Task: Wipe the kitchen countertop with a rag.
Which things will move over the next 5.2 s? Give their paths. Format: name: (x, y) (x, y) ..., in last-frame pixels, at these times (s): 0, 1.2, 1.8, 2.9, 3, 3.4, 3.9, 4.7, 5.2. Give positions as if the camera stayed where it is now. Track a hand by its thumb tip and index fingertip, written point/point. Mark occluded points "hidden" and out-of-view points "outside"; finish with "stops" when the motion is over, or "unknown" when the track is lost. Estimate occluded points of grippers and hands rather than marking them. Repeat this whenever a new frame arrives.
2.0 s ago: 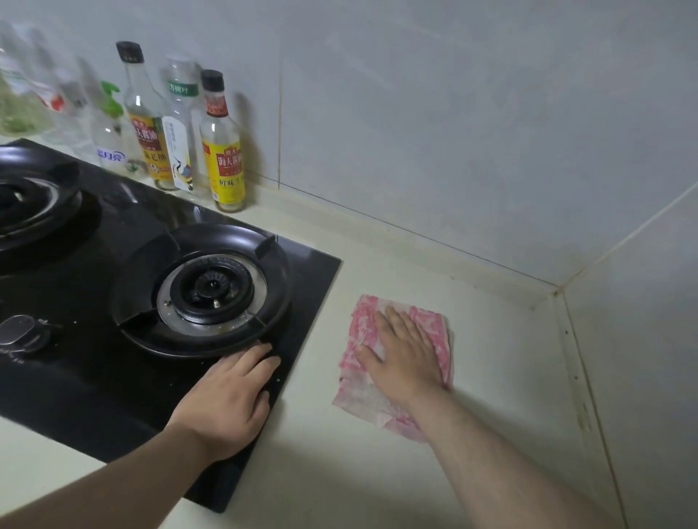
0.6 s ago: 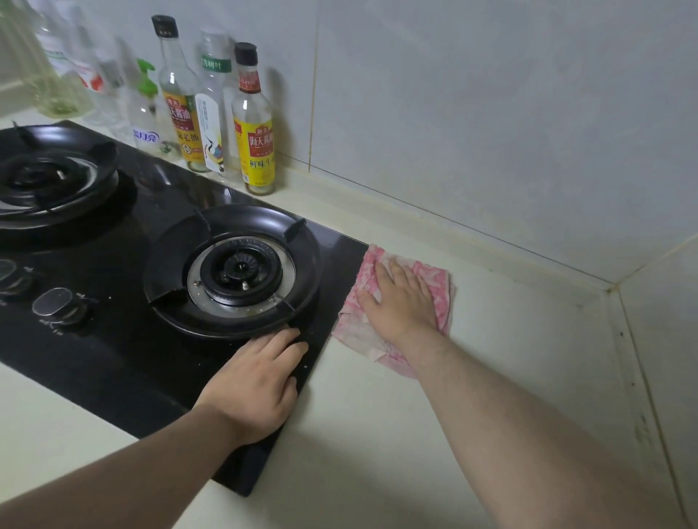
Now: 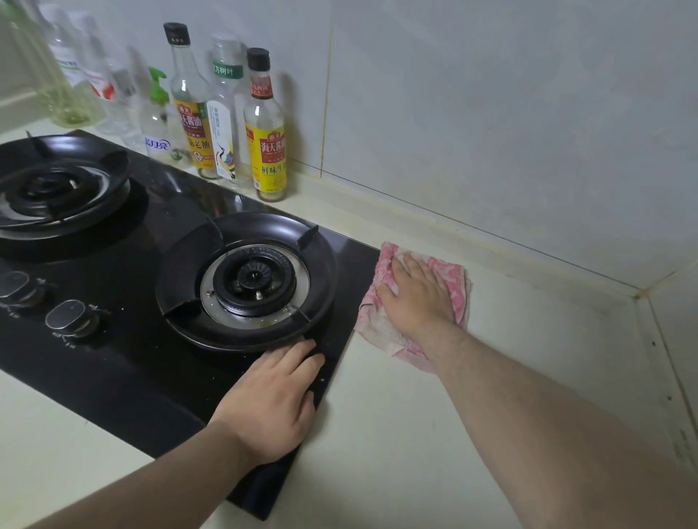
pink and white rag: (414, 304) (415, 275) (376, 254) (378, 251) (376, 250) (340, 229) (344, 231) (326, 220) (335, 225)
left hand: (311, 391)/(321, 355) (380, 304)/(357, 266) (385, 306)/(358, 269) (384, 317)/(358, 273) (384, 318)/(357, 274) (387, 318)/(357, 278) (386, 319)/(363, 272) (385, 321)/(357, 315) (382, 335)/(356, 307)
right hand: (383, 279)/(397, 254) (386, 257)/(388, 239) (346, 239)/(341, 215) (349, 242)/(341, 214) (346, 242)/(340, 215) (310, 223)/(301, 201) (316, 226)/(307, 199) (290, 208)/(286, 191) (302, 217)/(295, 194)

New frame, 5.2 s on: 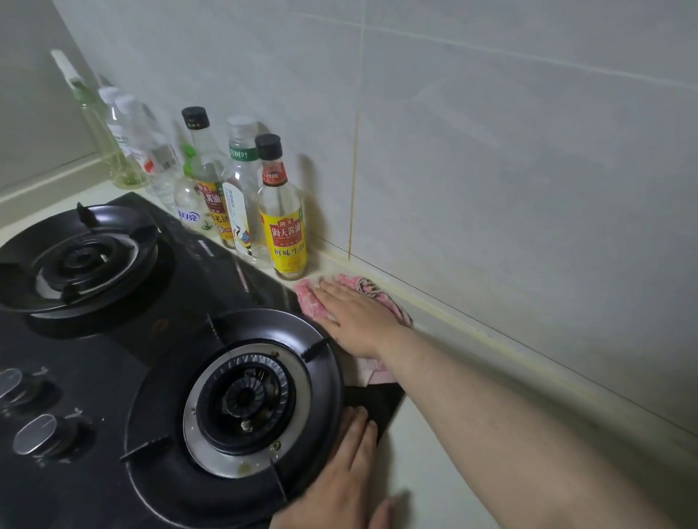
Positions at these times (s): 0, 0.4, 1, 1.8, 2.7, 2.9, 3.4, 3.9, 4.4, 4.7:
pink and white rag: (357, 322) (448, 402) outside outside outside outside outside outside outside outside
left hand: (391, 500)/(368, 437) (401, 503)/(366, 416) (397, 510)/(371, 414) outside/(388, 509) outside outside outside outside outside outside
right hand: (316, 312)/(315, 279) (410, 379)/(411, 333) (421, 485)/(442, 423) (383, 509)/(413, 451) outside outside outside outside outside outside

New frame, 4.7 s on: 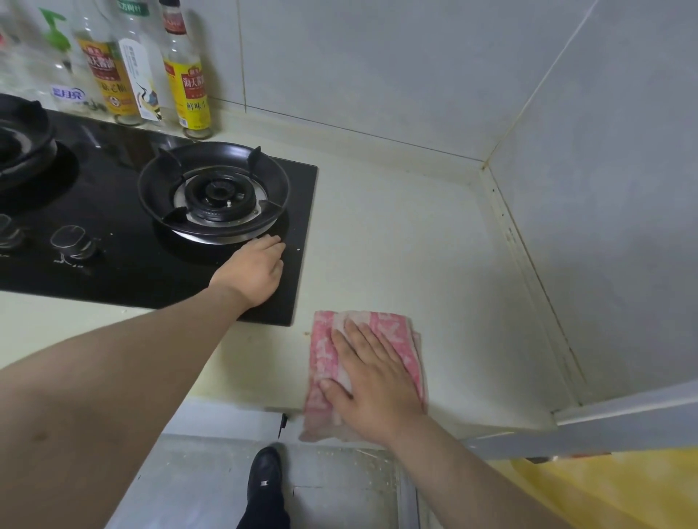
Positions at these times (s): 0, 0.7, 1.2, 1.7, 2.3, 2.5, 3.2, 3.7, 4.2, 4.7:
pink and white rag: (362, 376) (322, 367) (269, 364) (205, 353) (158, 339) (124, 334) (104, 335) (131, 338) (19, 325) outside
left hand: (278, 259)/(281, 240) (146, 406)/(139, 402) (162, 405)/(66, 364) (89, 396)/outside (76, 393)/outside (67, 403)/outside (53, 413)/(3, 383) outside outside outside
right hand: (324, 375)/(335, 323) (274, 393)/(293, 320) (227, 411)/(240, 322) (158, 392)/(176, 317) (104, 341)/(143, 265) (65, 343)/(108, 267) (45, 347)/(80, 270) (75, 358)/(111, 277) outside outside

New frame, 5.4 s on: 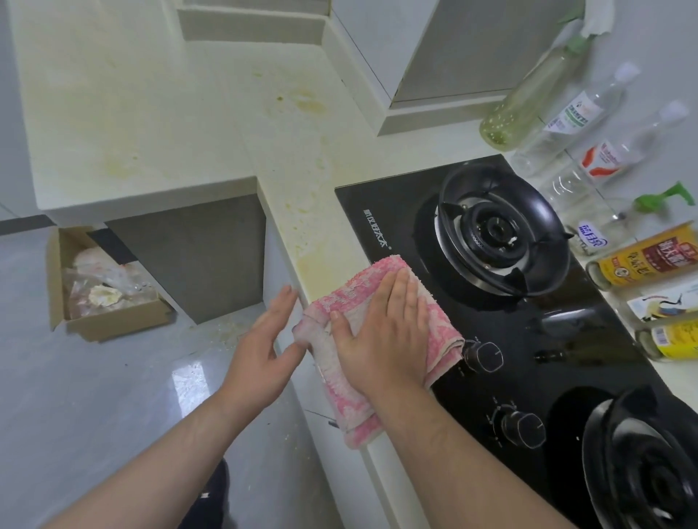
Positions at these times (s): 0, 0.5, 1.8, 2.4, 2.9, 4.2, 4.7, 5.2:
pink and white rag: (377, 340) (361, 297) (322, 215) (318, 202) (322, 192) (319, 164) (311, 163) (309, 158)
left hand: (303, 339)/(299, 287) (302, 300)/(292, 259) (268, 229)/(268, 248) (269, 194)/(288, 231) (252, 145)/(233, 188) (445, 19)/outside stops
right hand: (338, 309)/(398, 268) (321, 268)/(379, 233) (288, 182)/(339, 156) (288, 166)/(340, 146) (288, 153)/(345, 139) (298, 136)/(356, 127) (295, 127)/(349, 121) (289, 124)/(345, 119)

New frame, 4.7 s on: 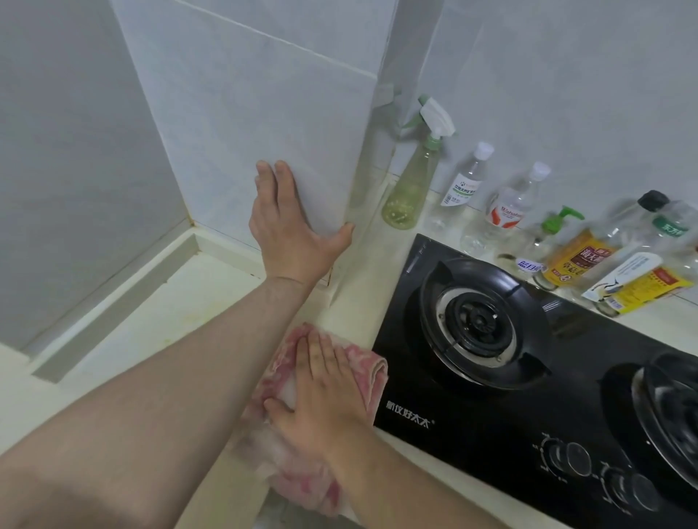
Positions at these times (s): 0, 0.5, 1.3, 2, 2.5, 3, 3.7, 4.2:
pink and white rag: (311, 412) (308, 413) (293, 400) (282, 387) (223, 350) (247, 388) (263, 405) (185, 366)
left hand: (350, 221)/(273, 166) (351, 221)/(275, 167) (171, 310)/(132, 276) outside outside outside outside outside
right hand: (270, 392)/(304, 331) (263, 396)/(301, 333) (247, 394)/(277, 322) (229, 427)/(272, 369) (153, 356)/(201, 289) (201, 429)/(191, 345) (224, 456)/(220, 387) (134, 410)/(117, 343)

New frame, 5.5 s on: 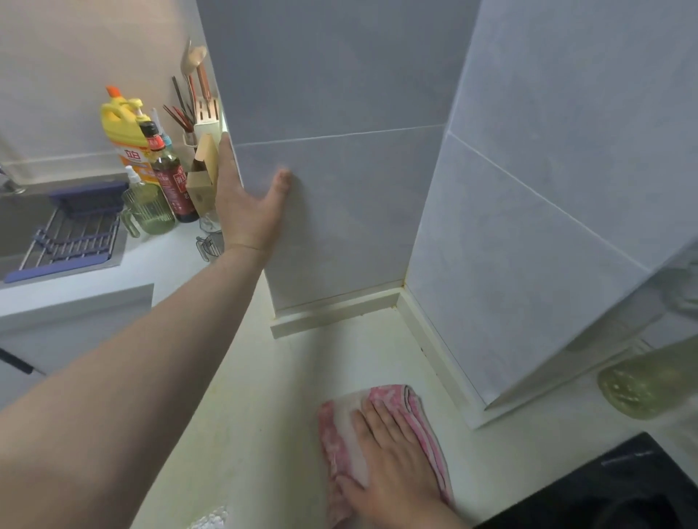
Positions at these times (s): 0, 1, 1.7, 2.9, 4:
pink and white rag: (384, 458) (382, 361) (419, 467) (323, 381) (329, 507)
left hand: (287, 167)/(241, 149) (300, 241)/(254, 219) (299, 238)/(251, 217) (302, 244)/(248, 217) outside
right hand: (334, 494)/(354, 438) (354, 364)/(364, 318) (374, 482)/(393, 417) (283, 387)/(299, 339) (284, 517)/(303, 437)

